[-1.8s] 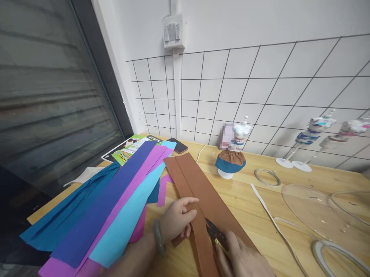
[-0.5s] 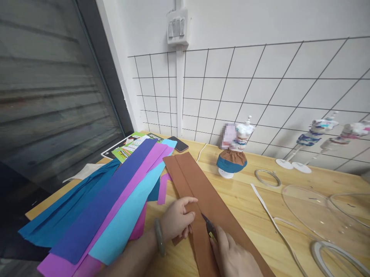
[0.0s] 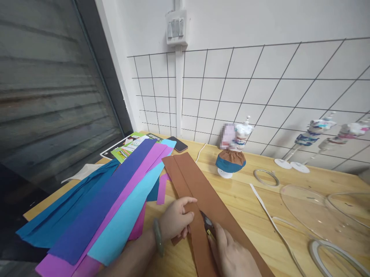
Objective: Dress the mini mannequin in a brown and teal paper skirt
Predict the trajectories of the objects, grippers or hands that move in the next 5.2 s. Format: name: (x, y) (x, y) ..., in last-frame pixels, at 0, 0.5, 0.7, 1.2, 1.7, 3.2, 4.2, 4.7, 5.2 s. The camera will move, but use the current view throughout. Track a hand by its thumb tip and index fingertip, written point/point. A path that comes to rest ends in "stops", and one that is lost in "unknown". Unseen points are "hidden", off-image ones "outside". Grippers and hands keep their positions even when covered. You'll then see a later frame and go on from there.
black and yellow snips: (209, 225) (208, 224) (208, 224) (209, 223) (204, 218) (202, 212) (200, 210) (200, 209) (197, 205)
left hand: (194, 215)/(196, 202) (194, 214)/(195, 200) (193, 214)/(195, 200) (193, 205)/(190, 193) (191, 207)/(191, 194) (189, 208)/(188, 188) (189, 208)/(189, 186) (190, 208)/(184, 187) (188, 208)/(182, 187)
right hand: (214, 237)/(212, 227) (227, 242)/(211, 224) (227, 242)/(212, 225) (217, 236)/(210, 224) (211, 230)/(205, 218) (210, 226)/(204, 215) (213, 227)/(202, 213) (215, 229)/(202, 214) (211, 224)/(201, 207)

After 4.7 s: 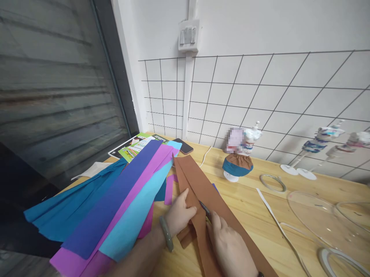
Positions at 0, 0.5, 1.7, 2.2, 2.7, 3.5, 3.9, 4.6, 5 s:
black and yellow snips: (207, 211) (204, 207) (202, 204) (201, 202) (199, 202) (198, 198) (197, 198) (195, 193) (195, 193)
long narrow brown paper strip: (200, 222) (200, 221) (200, 222) (198, 220) (196, 219) stops
left hand: (198, 209)/(191, 188) (196, 209)/(189, 189) (197, 210)/(192, 188) (188, 199)/(186, 186) stops
right hand: (223, 231)/(209, 216) (219, 225)/(208, 209) (217, 226)/(206, 206) (218, 223)/(204, 204) (214, 218)/(203, 203) (211, 213)/(201, 200) (209, 212)/(200, 199) (207, 208)/(199, 195) (207, 208)/(199, 195)

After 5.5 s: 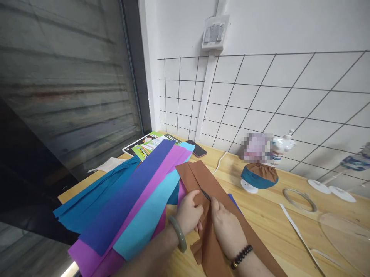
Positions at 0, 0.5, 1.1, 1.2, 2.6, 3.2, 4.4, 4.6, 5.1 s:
black and yellow snips: (208, 197) (207, 196) (206, 194) (206, 193) (221, 217) (218, 216) (214, 211) (213, 210) (212, 209)
wide brown paper sheet: (231, 209) (231, 209) (230, 207) (230, 207) (244, 223) (243, 221) (240, 217) stops
long narrow brown paper strip: (208, 228) (207, 228) (206, 227) (206, 226) (221, 243) (220, 241) (217, 239) (216, 238) (214, 238)
left hand: (201, 207)/(200, 192) (199, 197)/(195, 185) (194, 194)/(193, 186) (194, 194)/(193, 186) (203, 207)/(200, 198) (200, 209)/(199, 200) stops
right hand: (220, 215)/(211, 200) (221, 215)/(211, 200) (219, 210)/(210, 197) (218, 208)/(209, 196) (241, 239)/(223, 220) (239, 235)/(222, 218) (234, 230)/(219, 214) (230, 227)/(217, 211) (227, 228)/(215, 212)

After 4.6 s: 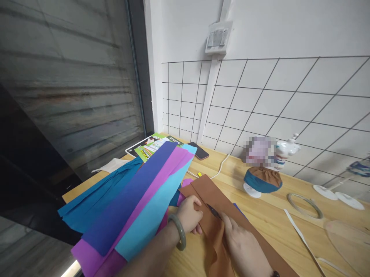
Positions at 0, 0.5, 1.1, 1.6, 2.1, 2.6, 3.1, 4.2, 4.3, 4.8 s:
black and yellow snips: (215, 213) (214, 212) (211, 209) (211, 208) (209, 204) (207, 204) (205, 200) (202, 196) (202, 196) (200, 192)
long narrow brown paper strip: (218, 242) (216, 242) (214, 240) (214, 241) (213, 240) (212, 242) (208, 242) (208, 241) stops
right hand: (232, 232)/(219, 214) (229, 232)/(217, 216) (227, 227)/(214, 209) (228, 228)/(214, 211) (225, 224)/(212, 206) (224, 222)/(212, 207) (220, 216)/(209, 201) (213, 209)/(205, 199) (213, 210)/(205, 199) (210, 205)/(203, 195)

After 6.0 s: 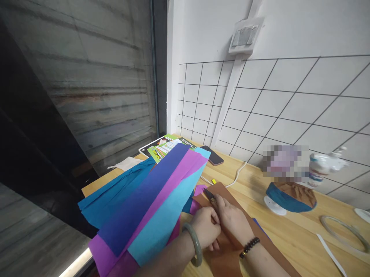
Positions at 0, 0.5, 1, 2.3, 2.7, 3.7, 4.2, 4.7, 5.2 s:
black and yellow snips: (211, 198) (308, 246) outside stops
wide brown paper sheet: (258, 234) (269, 265) (266, 257) (214, 233) stops
long narrow brown paper strip: (223, 258) (224, 260) outside (216, 258) outside outside outside outside (314, 260)
left hand: (220, 230)/(220, 224) (214, 205)/(213, 198) (203, 192)/(201, 190) (215, 200)/(216, 197) (213, 200)/(209, 192) (208, 192)/(193, 174) (213, 196)/(201, 181) (215, 199)/(208, 188) (211, 196)/(204, 187)
right hand: (215, 205)/(213, 201) (308, 254)/(301, 243) outside (237, 233)/(220, 242) unknown

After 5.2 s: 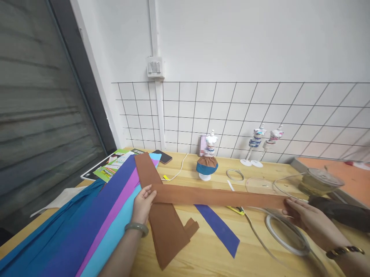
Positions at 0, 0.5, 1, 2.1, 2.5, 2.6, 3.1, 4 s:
black and yellow snips: (236, 209) (236, 209) (236, 209) (236, 209) (236, 209) (236, 209) (236, 209) (220, 200)
long narrow brown paper strip: (217, 198) (213, 196) (190, 178) (183, 191) (188, 195) (189, 194) (171, 210) (173, 201)
left hand: (158, 190)/(153, 185) (157, 190)/(153, 184) (161, 195)/(159, 186) (178, 220)/(181, 204) (188, 224)/(188, 210) (185, 211)/(186, 210) (171, 198)/(175, 194) (179, 205)/(181, 200)
right hand: (283, 201)/(283, 199) (276, 196)/(275, 195) (232, 167)/(223, 162) (185, 186)/(192, 190) (192, 213)/(199, 215) (193, 212)/(198, 213) (183, 249)/(187, 245) (226, 207)/(221, 204)

